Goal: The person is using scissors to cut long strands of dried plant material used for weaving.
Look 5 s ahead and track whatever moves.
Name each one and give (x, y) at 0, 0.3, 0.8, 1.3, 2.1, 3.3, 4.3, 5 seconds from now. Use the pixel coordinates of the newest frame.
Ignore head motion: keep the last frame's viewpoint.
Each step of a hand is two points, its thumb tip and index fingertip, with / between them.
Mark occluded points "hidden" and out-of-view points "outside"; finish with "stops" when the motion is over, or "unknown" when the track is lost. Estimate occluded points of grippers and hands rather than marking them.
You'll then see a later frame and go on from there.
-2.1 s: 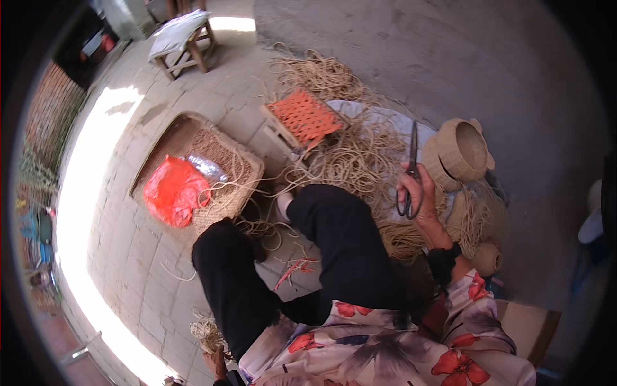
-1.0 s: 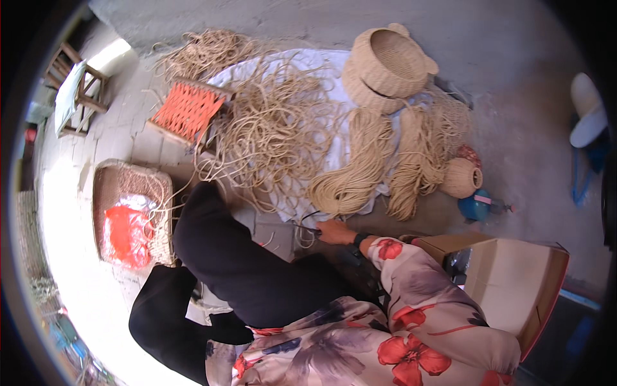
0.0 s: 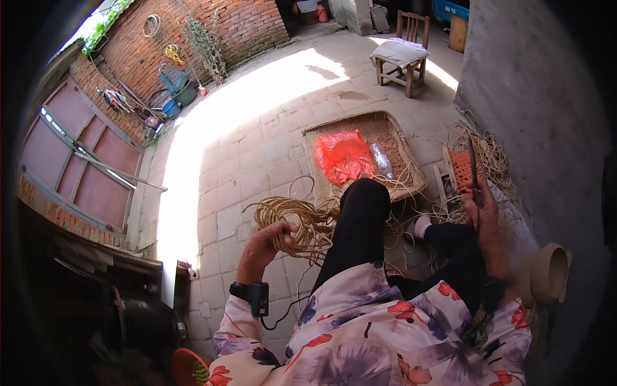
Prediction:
black metal scissors: (475, 183) (352, 190) (457, 176) (566, 244) (386, 181) (414, 175) (458, 198) (468, 203)
bundle of tan straw cord: (294, 224) (323, 214) (291, 202) (229, 208) (219, 174) (291, 173) (329, 205) (360, 215)
left hand: (278, 224)/(289, 228) (337, 224)/(341, 226) (264, 189)/(269, 190) (214, 188)/(217, 190) (183, 164)/(194, 161) (305, 158)/(304, 156) (348, 210)/(347, 205) (368, 251)/(370, 244)
right hand: (465, 198)/(469, 185) (350, 216)/(350, 185) (445, 191)/(445, 174) (566, 231)/(568, 233) (390, 224)/(378, 188) (396, 195)/(397, 178) (457, 216)/(461, 195) (457, 223)/(457, 204)

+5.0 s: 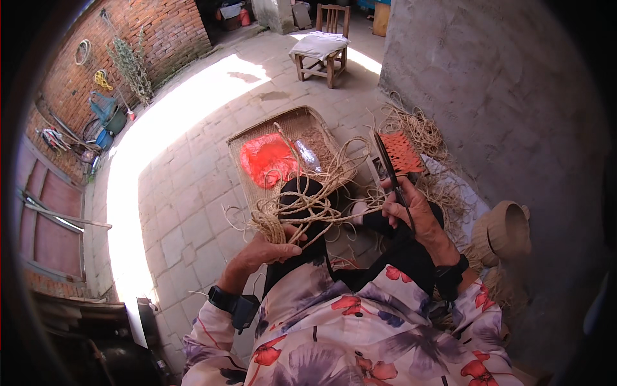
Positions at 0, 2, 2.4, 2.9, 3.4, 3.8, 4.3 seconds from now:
black metal scissors: (395, 183) (460, 239) (425, 234) (443, 233) (447, 217) (457, 213) (461, 223)
bundle of tan straw cord: (282, 218) (331, 233) (335, 221) (351, 204) (347, 203) (347, 209) (332, 217)
left hand: (299, 252)/(301, 244) (348, 245)/(335, 239) (353, 239)/(339, 230) (359, 220)/(357, 216) (363, 221)/(358, 222) (362, 226)/(358, 225) (347, 238)/(344, 230)
right hand: (386, 206)/(383, 186) (459, 243)/(461, 240) (419, 233)/(421, 231) (434, 230)/(439, 231) (441, 216)/(443, 213) (449, 213)/(450, 209) (453, 223)/(455, 219)

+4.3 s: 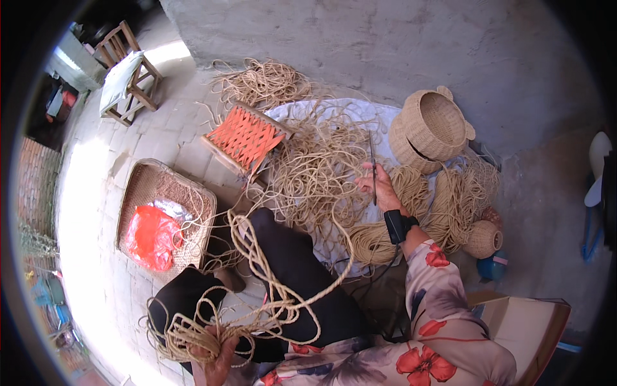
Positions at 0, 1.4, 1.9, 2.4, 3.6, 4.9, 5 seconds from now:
black metal scissors: (373, 169) (262, 333) (294, 343) (248, 317) (456, 111) (225, 322) (219, 332)
bundle of tan straw cord: (202, 336) (196, 342) (189, 337) (191, 341) outside (145, 379) (147, 379)
left hand: (232, 343)/(225, 333) (261, 329)/(248, 297) (242, 314)/(238, 306) (239, 333)/(234, 326) (105, 371)/(101, 367) (122, 383)/(117, 378) (122, 381)/(118, 376)
right hand: (363, 176)/(363, 166) (274, 355)/(269, 346) (302, 365)/(298, 353) (251, 336)/(257, 326) (449, 112)/(450, 113) (238, 339)/(228, 325) (238, 343)/(226, 334)

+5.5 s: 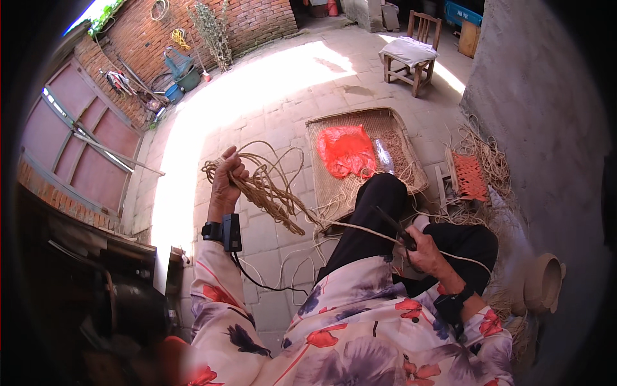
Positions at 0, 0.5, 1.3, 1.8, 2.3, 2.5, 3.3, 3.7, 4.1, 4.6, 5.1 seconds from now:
black metal scissors: (403, 234) (506, 221) (453, 57) (401, 180) (353, 230) (356, 227) (374, 202) (361, 199) (396, 177) (498, 166) (534, 187)
bundle of tan straw cord: (253, 185) (267, 193) (184, 205) (220, 203) (301, 211) (310, 213) (328, 222) (332, 234) (319, 228) (261, 210) (247, 215)
left hand: (235, 155)/(234, 147) (272, 175)/(273, 166) (174, 194)/(168, 190) (216, 191)/(211, 184) (308, 196)/(299, 188) (318, 202)/(314, 192) (351, 227)/(341, 204) (360, 253)/(355, 217) (338, 250)/(338, 220) (261, 205)/(257, 194) (249, 193)/(247, 188)
right hand: (405, 248)/(408, 235) (497, 228)/(503, 226) (431, 89)/(411, 67) (397, 200)/(396, 186) (352, 243)/(350, 245) (356, 243)/(353, 241) (372, 224)/(375, 201) (366, 215)/(358, 193) (390, 195)/(386, 177) (484, 174)/(483, 159) (530, 191)/(533, 186)

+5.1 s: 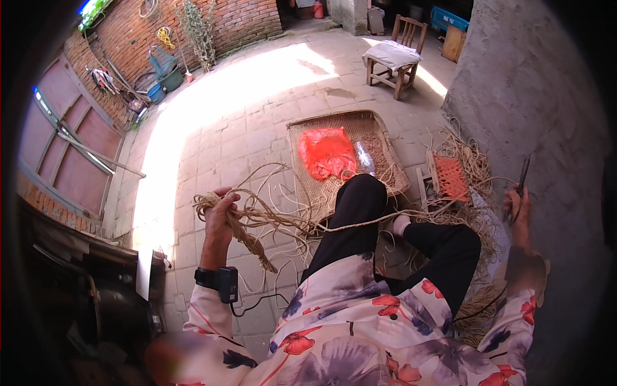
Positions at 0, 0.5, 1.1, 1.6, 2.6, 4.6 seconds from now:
black metal scissors: (520, 188) (384, 215) (490, 150) (550, 153) (544, 186) (490, 176)
bundle of tan straw cord: (231, 214) (256, 208) (277, 202) (262, 187) (201, 183) (306, 184)
left hand: (234, 192)/(231, 187) (245, 186)/(243, 178) (283, 211)/(281, 201) (240, 182)/(242, 173) (177, 167)/(177, 158) (323, 193)/(321, 185)
right hand: (516, 192)/(519, 187) (389, 230)/(385, 198) (475, 159)/(483, 141) (541, 157)/(547, 145) (538, 186)/(542, 177) (482, 188)/(481, 175)

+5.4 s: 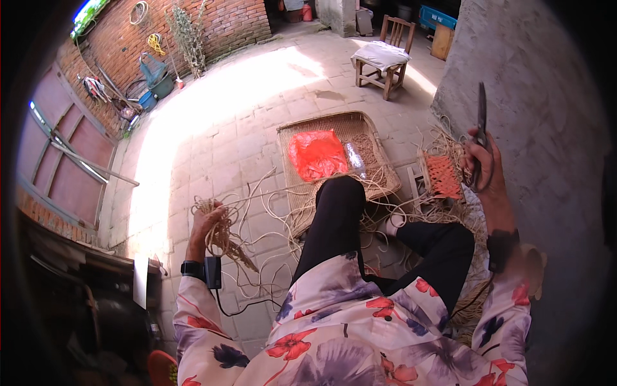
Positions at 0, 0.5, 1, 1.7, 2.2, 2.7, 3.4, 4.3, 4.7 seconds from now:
black metal scissors: (481, 137) (328, 114) (330, 226) (347, 199) (328, 209) (418, 175) (517, 182) (548, 232) (382, 189)
bundle of tan straw cord: (218, 227) (189, 245) (241, 212) (297, 217) (299, 217) (247, 209) (228, 244) (309, 210) (309, 213)
left hand: (223, 207)/(222, 209) (185, 225)/(185, 228) (249, 199)/(247, 201) (312, 213)/(313, 214) (322, 222)/(320, 222) (226, 202)/(228, 200) (171, 219)/(170, 224) (323, 230)/(323, 225) (326, 230)/(324, 227)
right hand: (473, 142)/(469, 131) (326, 149)/(312, 127) (335, 240)/(327, 238) (348, 215)/(338, 214) (335, 225)/(330, 204) (420, 188)/(422, 172) (517, 195)/(523, 179) (547, 238)/(552, 229) (396, 211)/(391, 187)

